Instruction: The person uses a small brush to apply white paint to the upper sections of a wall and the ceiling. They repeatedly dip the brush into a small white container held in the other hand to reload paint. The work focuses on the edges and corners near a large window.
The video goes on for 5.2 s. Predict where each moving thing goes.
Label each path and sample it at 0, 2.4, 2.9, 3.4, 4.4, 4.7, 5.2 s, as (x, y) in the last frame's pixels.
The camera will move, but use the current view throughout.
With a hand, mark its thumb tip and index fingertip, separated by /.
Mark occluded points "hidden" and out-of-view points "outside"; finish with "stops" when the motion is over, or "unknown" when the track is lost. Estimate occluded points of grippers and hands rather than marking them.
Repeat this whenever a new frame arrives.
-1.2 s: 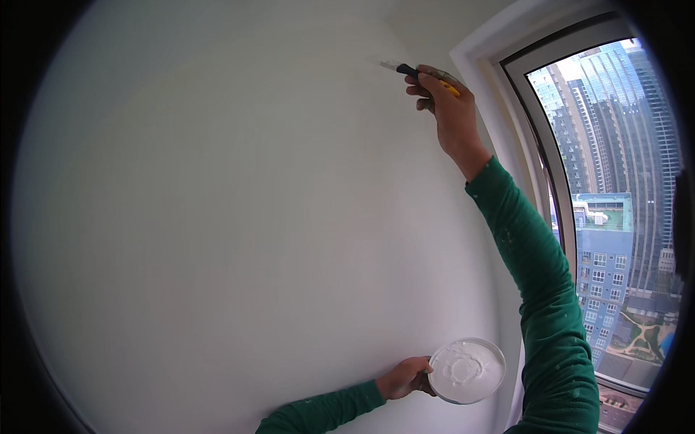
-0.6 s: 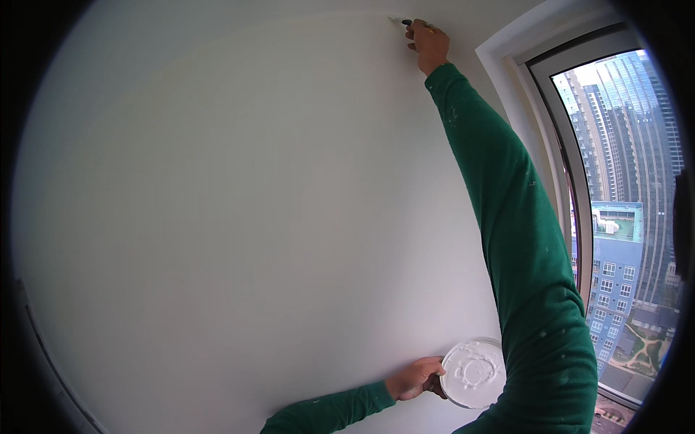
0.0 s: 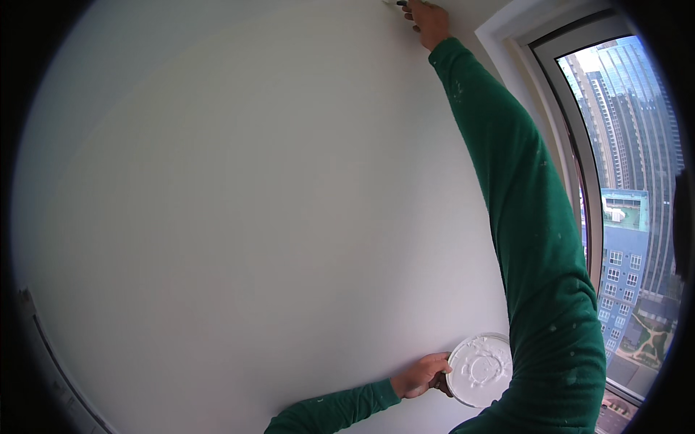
small paint brush with black and yellow handle: (402, 3) hidden (437, 80) (423, 55) (402, 22) (403, 18) (400, 14)

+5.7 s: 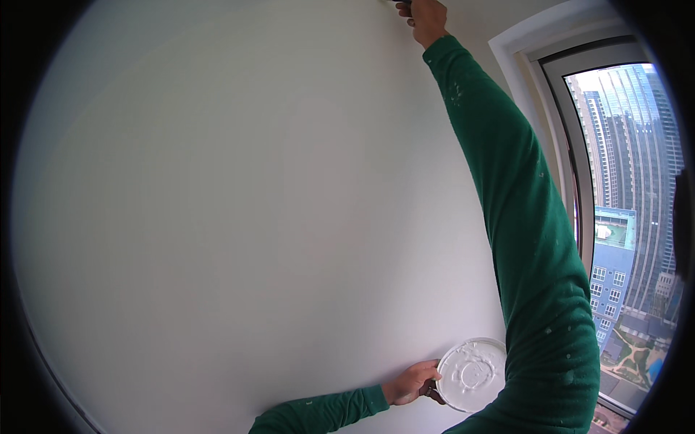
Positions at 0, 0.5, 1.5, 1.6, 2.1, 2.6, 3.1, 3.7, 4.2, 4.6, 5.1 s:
small paint brush with black and yellow handle: (404, 1) (397, 2) (383, 5) (392, 4) (340, 2) (397, 5) (411, 4) (400, 5) (347, 5) (430, 10) (431, 12)
right hand: outside/(405, 2) outside outside/(383, 4) outside/(392, 4) outside/(351, 1) (407, 0)/(396, 5) (424, 2)/(412, 6) outside/(396, 4) (363, 2)/(354, 7) (435, 10)/(428, 11) (434, 13)/(434, 15)

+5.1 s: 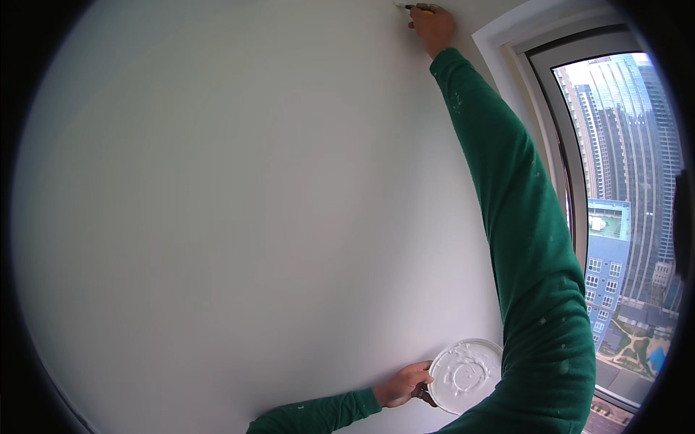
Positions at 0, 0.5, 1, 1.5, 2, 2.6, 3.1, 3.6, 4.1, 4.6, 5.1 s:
small paint brush with black and yellow handle: (413, 8) (414, 4) (408, 7) (407, 6) hidden hidden (409, 5) (389, 2) outside (377, 5) (414, 7)
right hand: (416, 8)/(416, 10) (418, 3)/(419, 4) (418, 2)/(418, 1) (415, 1)/(416, 0) outside/(412, 2) outside outside outside (370, 1)/(370, 1) (379, 6)/(382, 3) (413, 15)/(417, 9)

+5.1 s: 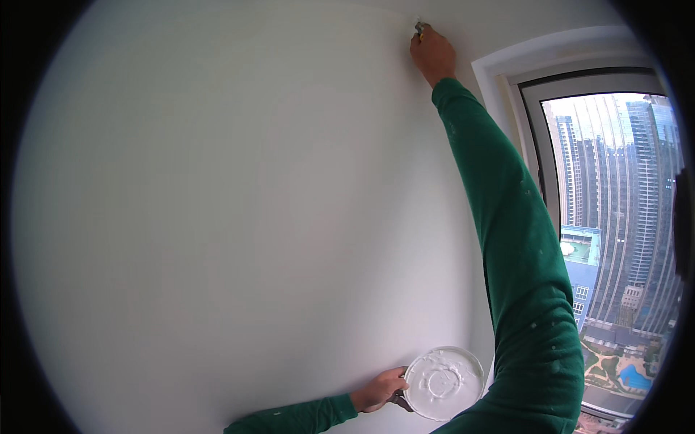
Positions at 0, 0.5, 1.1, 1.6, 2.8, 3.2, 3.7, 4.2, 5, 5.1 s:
small paint brush with black and yellow handle: (419, 28) (413, 26) (414, 25) (412, 24) (429, 13) (419, 21) (424, 17) (435, 12) (413, 25) (414, 25)
right hand: (417, 35)/(421, 30) (409, 34)/(416, 30) (409, 34)/(416, 27) (408, 34)/(414, 28) (417, 22)/(428, 16) (410, 27)/(422, 24) (416, 22)/(427, 21) (426, 16)/(436, 15) (410, 31)/(419, 28) (410, 31)/(419, 28)

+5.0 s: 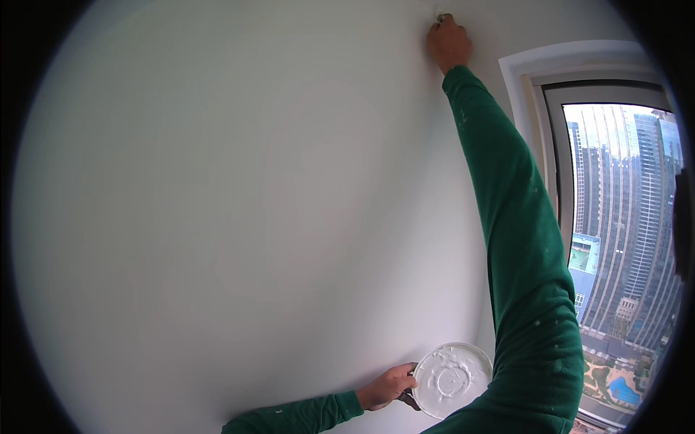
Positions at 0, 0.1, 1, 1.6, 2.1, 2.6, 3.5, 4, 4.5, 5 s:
small paint brush with black and yellow handle: (439, 17) (439, 17) (471, 3) (467, 9) (458, 9) outside outside outside outside outside
right hand: (436, 23)/(444, 21) (436, 23)/(444, 21) (462, 8)/(470, 7) (461, 21)/(458, 12) (457, 20)/(452, 12) (473, 8)/outside (477, 4)/outside (470, 9)/(462, 1) (490, 1)/outside (484, 3)/outside

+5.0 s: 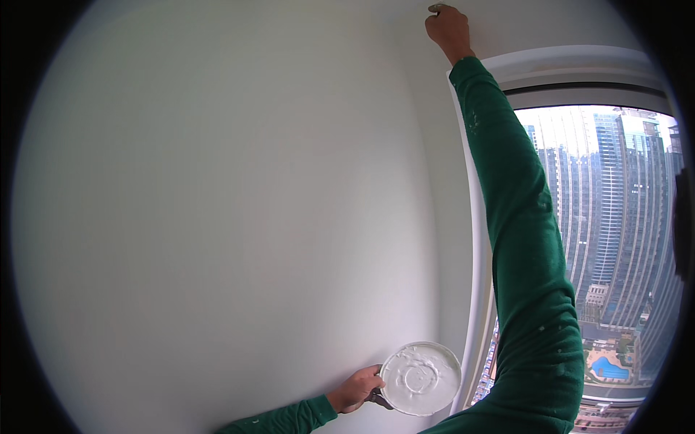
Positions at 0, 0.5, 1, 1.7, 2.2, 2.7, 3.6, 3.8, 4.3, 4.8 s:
small paint brush with black and yellow handle: (438, 8) (454, 4) (461, 6) (445, 12) (433, 17) (455, 16) (513, 348) (533, 390) (514, 431) outside
round white paint lid: (420, 379) (419, 378) (419, 378) (422, 377) (422, 377) (424, 378) (425, 381) (421, 384) (397, 393) (390, 398)
left hand: (384, 382)/(396, 376) (384, 382)/(396, 377) (384, 382)/(396, 376) (387, 382)/(399, 376) (387, 381)/(398, 376) (390, 381)/(401, 375) (385, 378)/(401, 375) (381, 369)/(398, 369) (363, 372)/(377, 371) (359, 375)/(369, 370)
right hand: (437, 17)/(435, 8) (447, 14)/(445, 5) (452, 11)/(451, 3) (443, 19)/(439, 10) (434, 24)/(430, 14) (451, 23)/(447, 14) (537, 346)/(526, 343) (551, 375)/(542, 381) (528, 416)/(524, 425) (523, 426)/(521, 422)

